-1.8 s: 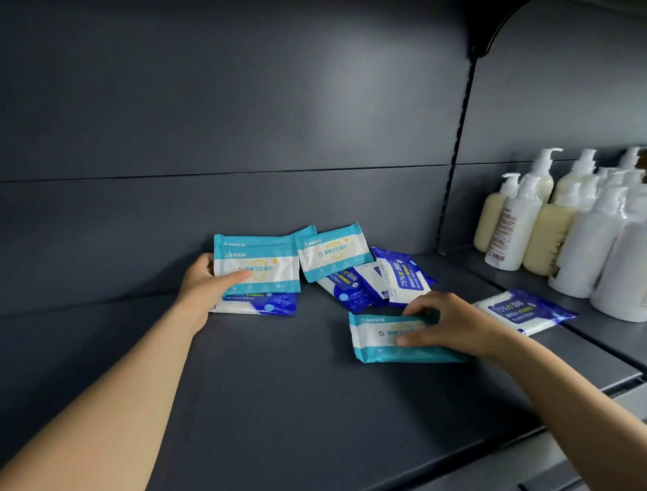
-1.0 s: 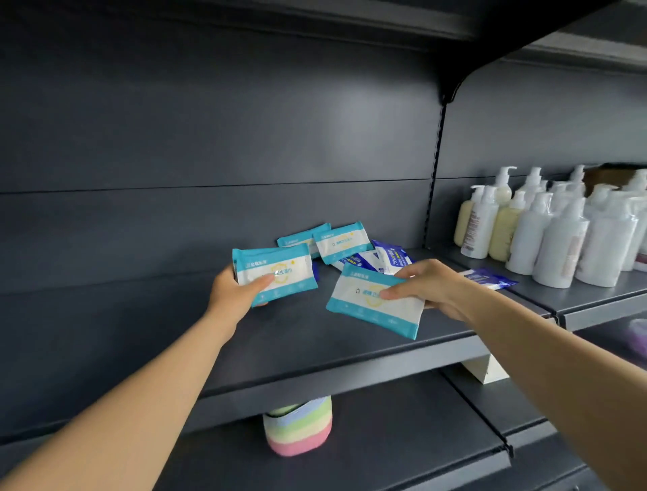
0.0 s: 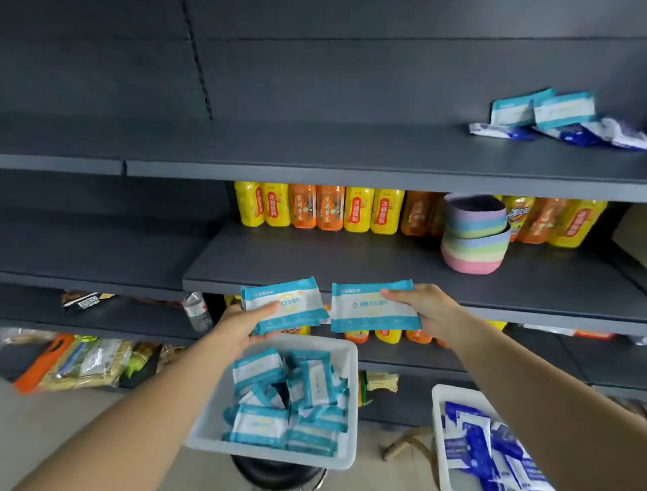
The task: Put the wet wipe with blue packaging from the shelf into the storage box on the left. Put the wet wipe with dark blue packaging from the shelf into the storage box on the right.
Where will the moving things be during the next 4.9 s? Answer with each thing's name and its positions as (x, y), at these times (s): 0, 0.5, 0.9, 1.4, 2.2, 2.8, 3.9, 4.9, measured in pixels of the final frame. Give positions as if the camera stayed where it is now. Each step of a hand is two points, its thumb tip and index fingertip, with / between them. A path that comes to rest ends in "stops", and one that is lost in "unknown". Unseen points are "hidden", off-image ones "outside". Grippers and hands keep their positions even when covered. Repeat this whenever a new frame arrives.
light blue wet wipe packs: (284, 305) (257, 403) (263, 403) (263, 401) (270, 409) stops
light blue wet wipe pack: (374, 306) (332, 387) (314, 385) stops
dark blue wet wipe packs: (622, 133) (622, 133) (622, 133) (622, 133) (622, 133) (622, 133) (622, 133) (603, 138)
left hand: (279, 305)/(275, 303) (254, 411)/(252, 406) (262, 400)/(254, 405) (266, 400)/(250, 405) (319, 392)/(313, 340) outside/(628, 169) outside/(645, 117) (616, 135)/(567, 131)
right hand: (378, 299)/(380, 300) (337, 382)/(346, 385) (316, 383)/(326, 380) (314, 381)/(329, 375) (402, 393)/(423, 342) outside outside outside

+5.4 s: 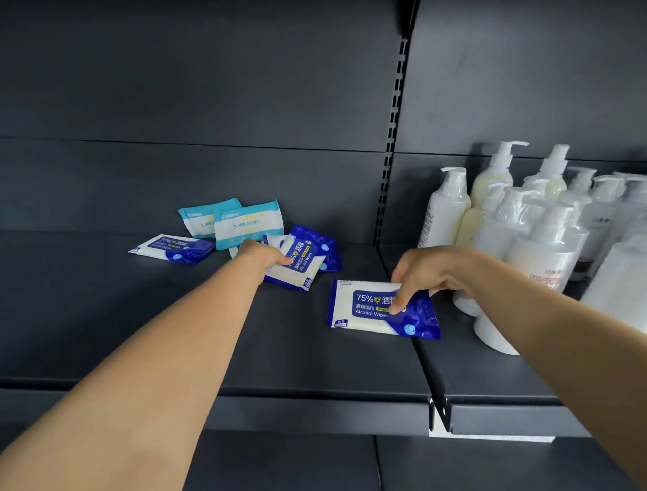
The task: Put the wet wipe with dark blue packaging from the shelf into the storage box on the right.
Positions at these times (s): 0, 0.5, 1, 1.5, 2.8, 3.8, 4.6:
dark blue wet wipe packs: (297, 259) (246, 277) outside outside outside outside outside
dark blue wet wipe pack: (383, 309) (338, 339) outside outside outside outside outside
left hand: (292, 260)/(262, 252) (232, 292)/(224, 273) outside outside outside outside (173, 258)/(151, 242)
right hand: (393, 316)/(392, 302) (342, 338)/(358, 314) outside outside outside outside (262, 268)/(294, 248)

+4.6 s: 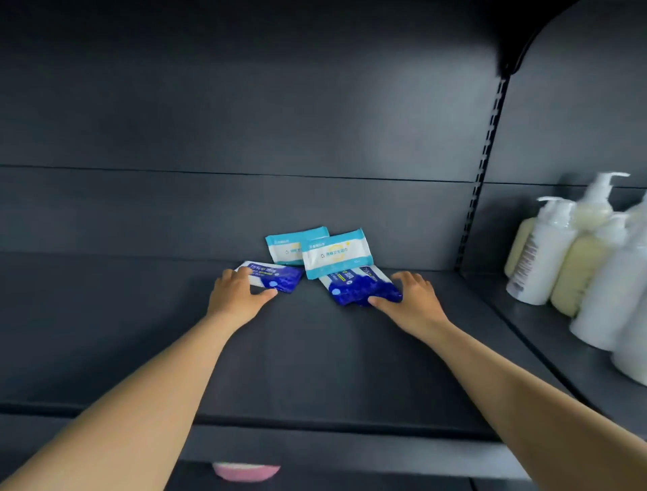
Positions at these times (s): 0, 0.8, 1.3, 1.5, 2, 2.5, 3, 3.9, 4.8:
dark blue wet wipe pack: (269, 275) (269, 277) (269, 279) (271, 280) (274, 281) (246, 319) outside outside outside
dark blue wet wipe packs: (360, 285) (351, 287) (355, 286) (356, 285) (366, 281) (438, 321) outside outside outside
left hand: (274, 287)/(247, 270) (274, 274)/(247, 265) (276, 279)/(244, 261) (281, 280)/(242, 266) (269, 283)/(261, 278) (234, 310)/(214, 303) outside outside outside
right hand: (368, 298)/(392, 277) (345, 282)/(377, 266) (353, 288)/(377, 262) (356, 285)/(380, 264) (369, 284)/(380, 275) (444, 301)/(470, 304) outside outside outside

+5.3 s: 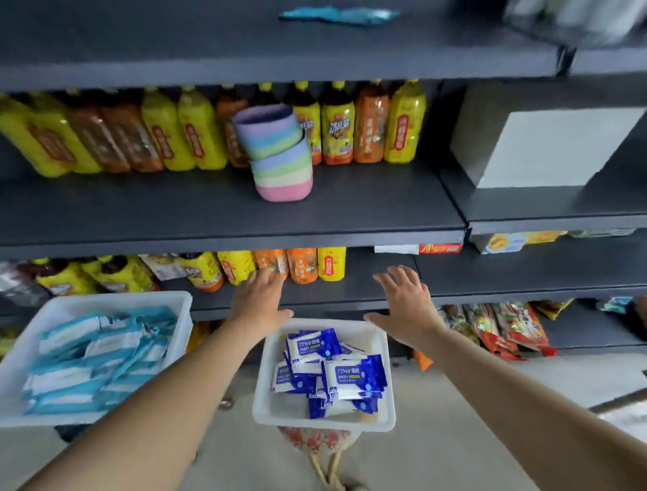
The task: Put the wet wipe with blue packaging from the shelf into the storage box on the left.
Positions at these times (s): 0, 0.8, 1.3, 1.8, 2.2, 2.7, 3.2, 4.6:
light blue wet wipe pack: (308, 14) (308, 14) (307, 36) (307, 47) (309, 48) (313, 48) (303, 26) (44, 320)
light blue wet wipe pack: (364, 16) (364, 16) (356, 30) (359, 30) (367, 32) (382, 26) outside (106, 319)
left hand: (294, 306)/(284, 272) (332, 15)/outside (304, 11)/(281, 10) (308, 19)/(285, 15) (309, 27)/(291, 13) (313, 34)/(300, 27) (307, 14)/(297, 4) (21, 319)/(22, 318)
right hand: (361, 310)/(373, 268) (421, 13)/outside (364, 16)/(383, 16) (369, 29)/(375, 31) (384, 28)/(383, 24) (402, 19)/(400, 10) outside (110, 314)/(119, 307)

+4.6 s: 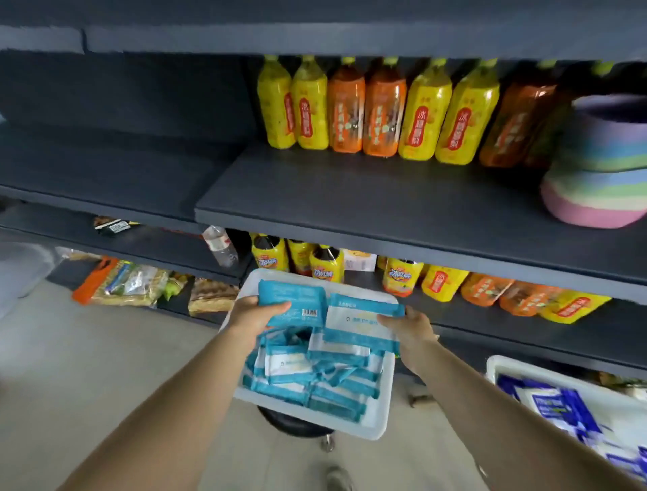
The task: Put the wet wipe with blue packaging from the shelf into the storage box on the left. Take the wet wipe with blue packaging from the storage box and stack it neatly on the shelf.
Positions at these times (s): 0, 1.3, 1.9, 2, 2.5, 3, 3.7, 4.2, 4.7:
light blue wet wipe pack: (292, 304) (284, 309) (289, 306) (289, 305) (292, 302) (282, 286) (92, 63) outside outside
light blue wet wipe pack: (364, 323) (324, 339) (329, 345) (330, 345) (339, 342) (345, 319) (174, 57) outside outside
left hand: (291, 305)/(284, 301) (275, 317)/(259, 298) (284, 317)/(285, 293) (286, 315)/(286, 292) (291, 307)/(289, 294) (275, 282)/(270, 287) (66, 44)/(91, 43) outside outside
right hand: (374, 321)/(381, 315) (330, 337)/(357, 314) (329, 349)/(346, 324) (330, 350)/(346, 325) (337, 349)/(352, 334) (343, 328)/(356, 317) (181, 70)/(202, 49) outside outside

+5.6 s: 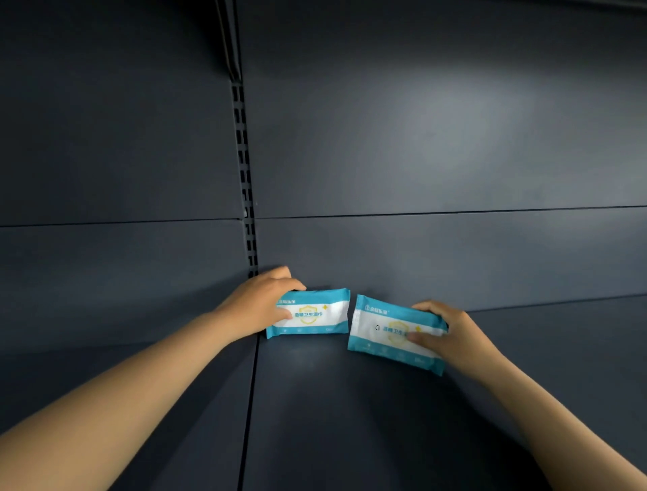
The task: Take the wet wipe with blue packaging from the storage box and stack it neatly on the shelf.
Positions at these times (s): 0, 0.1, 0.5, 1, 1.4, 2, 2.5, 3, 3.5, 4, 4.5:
light blue wet wipe pack: (308, 312) (309, 313) (308, 313) (308, 315) (302, 313) (303, 311) (314, 324) (314, 324) hidden hidden hidden
light blue wet wipe pack: (397, 334) (398, 333) (389, 333) (315, 322) (308, 318) (307, 318) (316, 332) (316, 332) hidden hidden hidden
left hand: (289, 310)/(305, 289) (289, 309)/(301, 291) (289, 303)/(293, 280) (300, 336)/(293, 301) (296, 342)/(286, 297) (293, 330)/(284, 285) outside/(449, 467) outside outside outside outside
right hand: (407, 335)/(406, 318) (406, 335)/(406, 319) (399, 335)/(397, 316) (323, 321)/(339, 280) (318, 325)/(331, 280) (336, 321)/(351, 280) outside outside outside outside outside

